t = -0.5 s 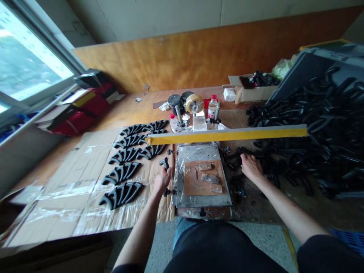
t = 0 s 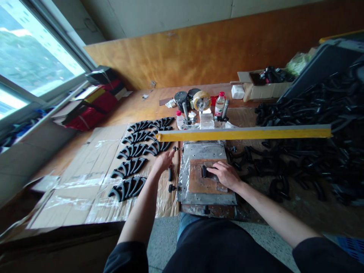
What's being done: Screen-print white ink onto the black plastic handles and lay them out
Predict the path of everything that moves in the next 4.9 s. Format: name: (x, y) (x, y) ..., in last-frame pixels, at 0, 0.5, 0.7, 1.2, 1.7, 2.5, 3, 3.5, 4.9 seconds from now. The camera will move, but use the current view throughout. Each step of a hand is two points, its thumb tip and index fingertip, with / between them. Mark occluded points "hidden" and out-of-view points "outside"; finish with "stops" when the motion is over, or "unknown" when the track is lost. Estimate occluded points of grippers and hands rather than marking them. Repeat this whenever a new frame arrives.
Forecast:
aluminium screen-printing frame: (225, 133) (218, 174) (215, 172) (215, 172) (216, 173) (225, 133) (225, 133) (225, 133) (215, 172)
ink-covered squeegee: (206, 121) (206, 121) (206, 121) (213, 180) (205, 152) (206, 120) (206, 120) (206, 120) (211, 181)
black plastic handle: (207, 171) hidden hidden hidden hidden (197, 178) (161, 174) stops
left hand: (174, 150)/(175, 156) (185, 168)/(188, 165) (191, 176)/(187, 167) (190, 175)/(188, 169) (190, 173)/(187, 167) (201, 175)/(207, 181) (163, 181)/(165, 182) (170, 138)/(180, 147) (191, 176)/(188, 167)
right hand: (215, 170)/(208, 169) (237, 148)/(232, 147) (217, 149)/(215, 138) (213, 178)/(213, 182) (204, 156)/(199, 147) (208, 175)/(209, 177) unknown

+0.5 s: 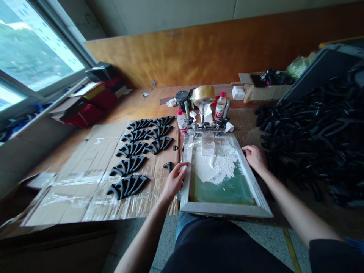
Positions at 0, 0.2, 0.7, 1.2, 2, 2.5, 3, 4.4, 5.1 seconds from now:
aluminium screen-printing frame: (219, 173) (216, 172) (215, 172) (216, 172) (228, 132) (228, 132) (228, 132) (215, 171) (230, 132)
ink-covered squeegee: (208, 144) (208, 144) (213, 179) (205, 151) (208, 120) (208, 120) (208, 120) (212, 180) (208, 119)
black plastic handle: hidden hidden hidden hidden (197, 177) (161, 173) stops
left hand: (186, 167)/(188, 164) (191, 175)/(187, 166) (190, 175)/(188, 168) (190, 172)/(188, 166) (202, 174)/(207, 180) (163, 179)/(164, 181) (171, 136)/(181, 146) (191, 175)/(188, 167) (174, 135)/(185, 134)
right hand: (237, 148)/(233, 147) (218, 148)/(216, 138) (214, 178)/(213, 181) (205, 156)/(200, 146) (208, 175)/(209, 176) unknown

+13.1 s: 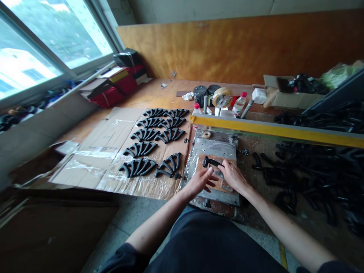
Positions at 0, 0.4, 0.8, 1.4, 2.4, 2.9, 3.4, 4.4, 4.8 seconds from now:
aluminium screen-printing frame: (253, 129) (253, 129) (253, 129) (253, 129) (253, 129) (233, 141) (238, 132) (224, 170) (224, 170)
ink-covered squeegee: (227, 114) (227, 114) (227, 114) (227, 114) (227, 114) (227, 114) (227, 114) (223, 143) (223, 177)
black plastic handle: (178, 160) (178, 160) (178, 160) (178, 156) (180, 143) (179, 146) stops
black plastic handle: (173, 162) (173, 162) (173, 162) (172, 158) (173, 143) (174, 147) stops
black plastic handle: (168, 166) (168, 166) (168, 166) (166, 163) (168, 145) (168, 149) stops
black plastic handle: (163, 172) (163, 172) (163, 172) (160, 167) (162, 147) (163, 151) stops
black plastic handle: (212, 162) (157, 181) (156, 179) (155, 177) (155, 151) (158, 155) stops
left hand: (213, 166)/(217, 172) (161, 176)/(170, 182) (165, 176)/(168, 185) (172, 173)/(169, 168) (171, 156)/(171, 148) (177, 160)/(177, 157) (194, 148)/(194, 146) (199, 168)/(195, 160) (198, 168)/(196, 162)
right hand: (218, 167)/(220, 169) (175, 175)/(175, 172) (172, 169)/(177, 168) (170, 168)/(171, 167) (174, 157)/(171, 152) (251, 155)/(253, 151) (231, 167)/(227, 163) (225, 149)/(226, 138) (226, 176)/(222, 179)

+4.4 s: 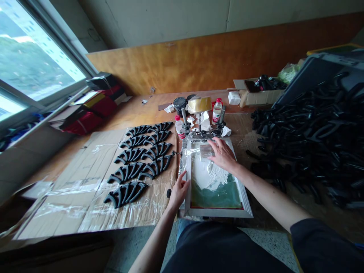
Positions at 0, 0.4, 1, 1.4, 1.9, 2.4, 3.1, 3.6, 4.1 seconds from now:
aluminium screen-printing frame: (215, 176) (214, 176) (215, 178) (224, 139) (221, 138) (221, 138) (218, 172) (214, 176) (215, 176)
ink-covered squeegee: (206, 151) (212, 185) (205, 156) (206, 126) (206, 126) (206, 126) (206, 126) (207, 162) (209, 185)
black plastic handle: hidden hidden hidden (208, 175) (197, 175) hidden hidden (168, 186) (168, 186)
left hand: (189, 180)/(185, 172) (189, 180)/(186, 174) (188, 178)/(184, 169) (172, 142)/(180, 141) (198, 177)/(201, 185) unknown
right hand: (211, 155)/(210, 144) (216, 183)/(213, 186) (206, 160)/(202, 150) (235, 145)/(235, 145) (215, 181)/(216, 183) (239, 176)/(239, 174) unknown

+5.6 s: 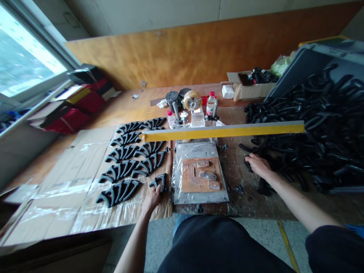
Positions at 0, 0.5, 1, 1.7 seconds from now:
aluminium screen-printing frame: (212, 132) (216, 129) (212, 171) (209, 170)
ink-covered squeegee: (198, 120) (198, 120) (198, 120) (203, 180)

